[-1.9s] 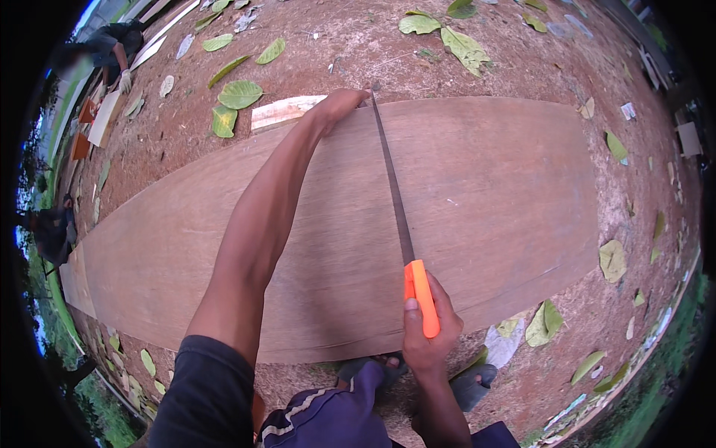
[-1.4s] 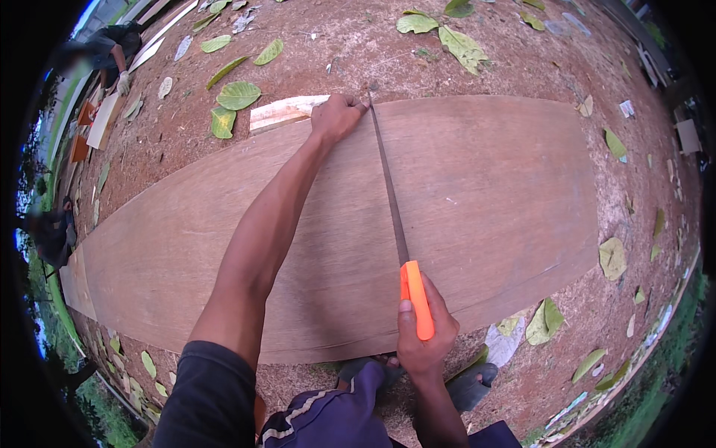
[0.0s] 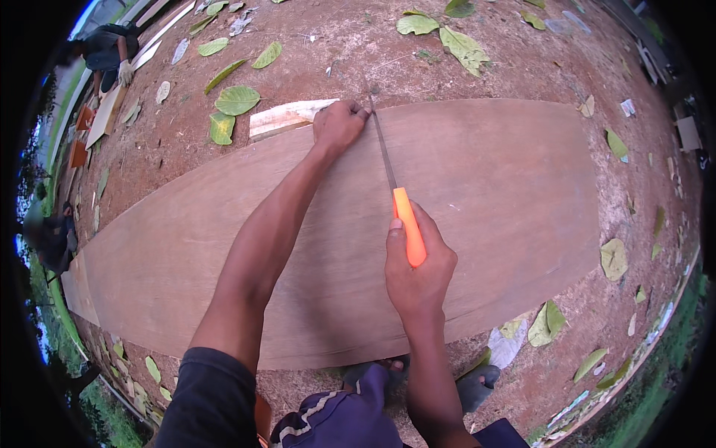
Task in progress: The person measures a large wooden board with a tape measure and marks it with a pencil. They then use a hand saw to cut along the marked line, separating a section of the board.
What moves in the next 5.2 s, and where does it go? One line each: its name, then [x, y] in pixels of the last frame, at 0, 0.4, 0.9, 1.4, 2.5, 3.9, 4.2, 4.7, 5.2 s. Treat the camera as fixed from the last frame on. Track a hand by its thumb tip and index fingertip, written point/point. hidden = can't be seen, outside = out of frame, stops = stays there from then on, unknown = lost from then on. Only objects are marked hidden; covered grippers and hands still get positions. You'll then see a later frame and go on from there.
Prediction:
hand saw with orange handle: [394, 185] [389, 175] [388, 171] [387, 167] [388, 118] [384, 137] [396, 221] [401, 232] [401, 224]
right hand: [394, 226]/[408, 201] [393, 213]/[404, 190] [389, 208]/[400, 186] [385, 206]/[396, 183] [386, 154]/[390, 139] [381, 173]/[389, 155] [402, 285]/[418, 256] [403, 283]/[418, 255] [402, 277]/[413, 246]

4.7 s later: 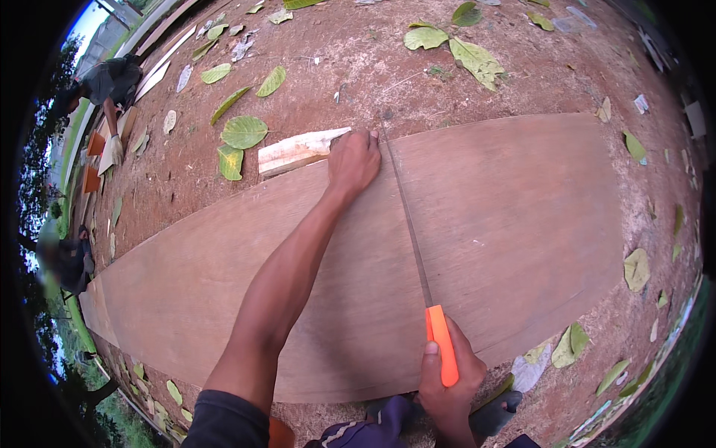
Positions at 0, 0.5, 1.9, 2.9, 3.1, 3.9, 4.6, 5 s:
hand saw with orange handle: [423, 278] [422, 273] [419, 269] [422, 285] [403, 168] [419, 270] [396, 156] [395, 154]
left hand: [374, 130]/[365, 144] [373, 133]/[361, 145] [371, 132]/[360, 144] [373, 132]/[363, 143] [378, 128]/[368, 139] [373, 135]/[363, 146] [379, 129]/[369, 140] [361, 120]/[361, 132]
right hand: [426, 330]/[441, 301] [425, 327]/[436, 295] [425, 327]/[436, 297] [427, 333]/[441, 306] [405, 209]/[412, 191] [420, 323]/[431, 296] [392, 189]/[401, 177] [399, 216]/[408, 195]

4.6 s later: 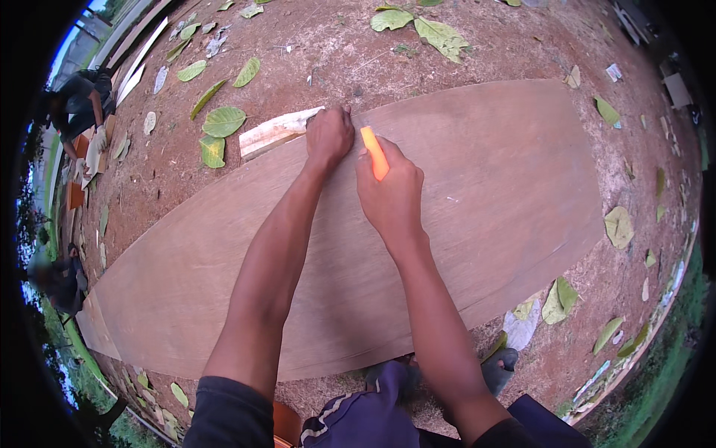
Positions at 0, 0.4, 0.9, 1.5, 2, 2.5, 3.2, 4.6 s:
hand saw with orange handle: [364, 127] [361, 126] [444, 143] [398, 194] [400, 210] [381, 196] [384, 206] [583, 240]
large plywood board: [345, 240] [340, 240] [349, 231] [369, 228] [347, 234] [334, 224] [326, 232] [338, 242]
left hand: [348, 108]/[339, 119] [331, 101]/[331, 112] [310, 101]/[322, 108] [321, 105]/[328, 116] [323, 105]/[324, 113] [319, 105]/[314, 111] [328, 111]/[322, 116] [338, 120]/[333, 123]
right hand: [362, 157]/[370, 146] [371, 180]/[379, 162] [504, 250]/[488, 226] [419, 279]/[432, 244] [396, 287]/[417, 247] [362, 264]/[380, 223] [369, 275]/[385, 236] [560, 269]/[576, 261]

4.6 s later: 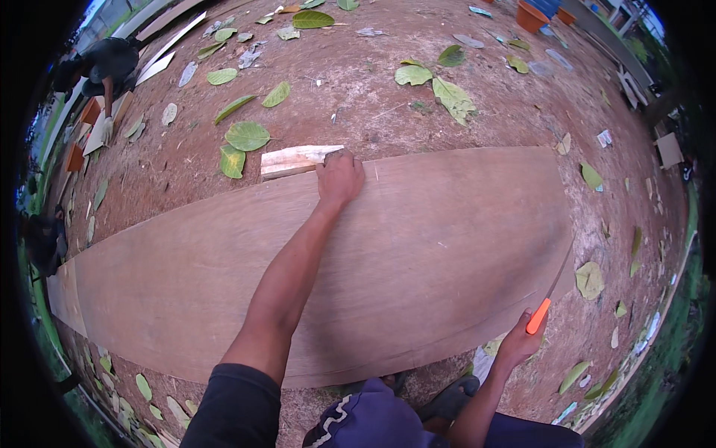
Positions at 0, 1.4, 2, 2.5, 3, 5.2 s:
hand saw with orange handle: [553, 289] [528, 341] [528, 341] [528, 341] [528, 341] [576, 290]
large plywood board: [336, 269] [318, 272] [325, 274] [331, 274] [339, 274] [337, 254]
pale wooden block: [299, 160] [312, 163] [308, 162] [313, 154] [310, 158] hidden
left hand: [356, 160]/[349, 161] [314, 154]/[290, 137] [302, 161]/[282, 151] [309, 156]/[299, 146] [321, 150]/[320, 153] [326, 136]/[318, 125]
right hand: [530, 313]/[546, 308] [449, 349]/[437, 346] [451, 355]/[442, 346] [457, 365]/[452, 354] [455, 371]/[454, 356] [541, 335]/[562, 324]

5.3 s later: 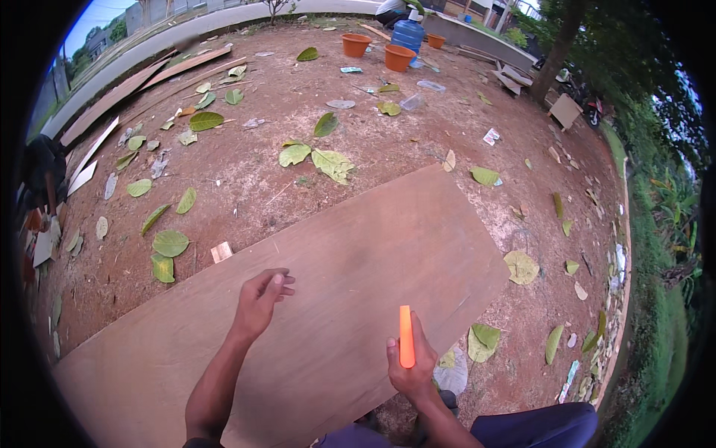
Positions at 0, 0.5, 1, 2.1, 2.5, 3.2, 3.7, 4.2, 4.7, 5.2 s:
hand saw with orange handle: [405, 314] [160, 362] [124, 362] stops
left hand: [270, 271]/[277, 268] [197, 379]/[194, 372] outside [584, 138]/[566, 149] [515, 181]/[508, 196] [490, 52]/[486, 56] [457, 57]/[456, 62] [438, 11]/[435, 14] [439, 23]/[437, 25] [440, 23]/[435, 24]
right hand: [394, 340]/[413, 314] [283, 419]/[256, 400] [459, 290]/[453, 275] [623, 208]/[619, 210] [593, 136]/[590, 138] [551, 135]/[551, 140] [500, 42]/[501, 46] [478, 23]/[481, 28] [449, 30]/[451, 32] [418, 45]/[419, 47]

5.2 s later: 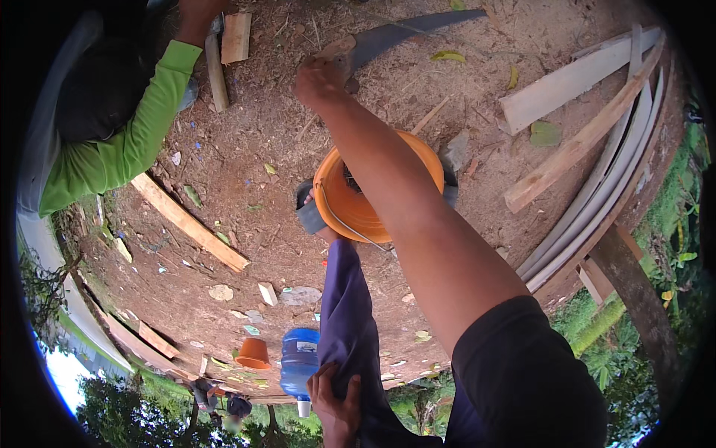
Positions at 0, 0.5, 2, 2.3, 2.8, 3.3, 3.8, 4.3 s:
old hand saw with wooden handle: [380, 40] [331, 103] [365, 445] outside hidden hidden hidden [390, 434]
left hand: [358, 378]/[337, 368] [385, 360]/[367, 353] [461, 412]/[462, 405] [450, 405]/[451, 400] [418, 431]/[418, 427] [394, 433]/[399, 429] [373, 439]/[376, 438] [365, 444]/[366, 443]
right hand: [304, 81]/[316, 68] [253, 211]/[263, 156] outside outside [371, 439]/[364, 435] [367, 435]/[362, 431] [370, 434]/[368, 432] [385, 444]/[385, 441]

